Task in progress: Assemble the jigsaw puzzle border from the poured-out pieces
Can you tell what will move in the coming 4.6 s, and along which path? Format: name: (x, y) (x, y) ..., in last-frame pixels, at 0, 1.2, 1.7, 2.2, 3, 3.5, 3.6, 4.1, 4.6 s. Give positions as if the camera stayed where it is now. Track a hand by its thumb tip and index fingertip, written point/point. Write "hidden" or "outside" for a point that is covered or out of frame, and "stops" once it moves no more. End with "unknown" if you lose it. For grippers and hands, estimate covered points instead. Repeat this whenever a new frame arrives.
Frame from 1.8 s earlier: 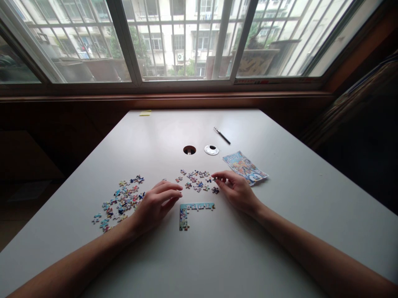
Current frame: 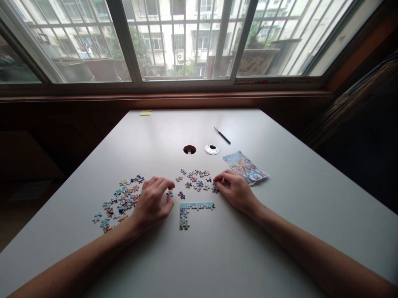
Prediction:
left hand: (167, 196)/(174, 190) (176, 198)/(188, 192) (174, 194)/(181, 191) (173, 193)/(177, 194) stops

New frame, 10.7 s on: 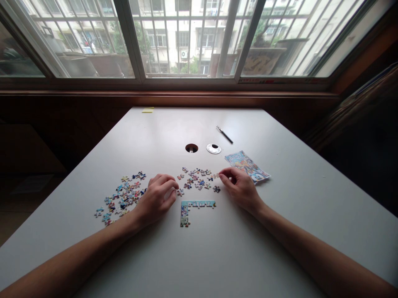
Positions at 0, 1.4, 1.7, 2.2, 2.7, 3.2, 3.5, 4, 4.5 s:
left hand: (174, 190)/(179, 191) (174, 190)/(178, 192) (173, 191)/(177, 193) (173, 191)/(177, 193) (174, 190)/(175, 193) (173, 190)/(175, 194) (172, 190)/(175, 194) (167, 192)/(173, 192) (161, 193)/(170, 192)

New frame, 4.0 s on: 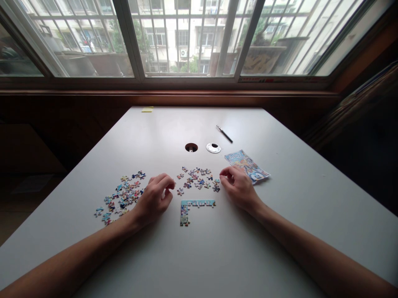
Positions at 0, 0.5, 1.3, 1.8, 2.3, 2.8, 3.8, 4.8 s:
left hand: (166, 191)/(173, 191) (161, 193)/(169, 191) (161, 192)/(169, 191) (160, 194)/(169, 192) (161, 194)/(169, 192) (163, 191)/(169, 193) (157, 187)/(154, 162) (164, 182)/(168, 172)

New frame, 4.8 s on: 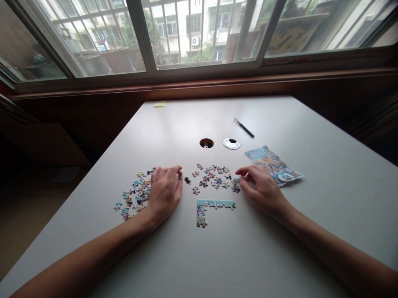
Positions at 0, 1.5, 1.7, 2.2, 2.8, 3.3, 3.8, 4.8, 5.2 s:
red and green pair of puzzle pieces: hidden (203, 247) (201, 246) (202, 251) (207, 250) (213, 247) stops
left hand: (179, 180)/(184, 170) (204, 252)/(199, 256) (193, 240)/(185, 245) (201, 248)/(195, 252) (202, 248)/(198, 247) (209, 242)/(207, 237) (184, 208)/(184, 207) (183, 219)/(182, 216) (185, 200)/(188, 204)

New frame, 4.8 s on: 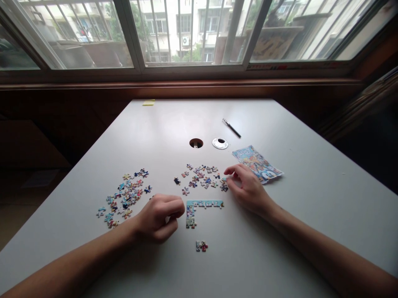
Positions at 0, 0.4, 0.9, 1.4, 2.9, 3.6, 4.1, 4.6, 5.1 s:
left hand: (171, 221)/(170, 219) (173, 202)/(177, 206) (178, 198)/(186, 195) (182, 197)/(183, 196) (172, 192)/(178, 185) stops

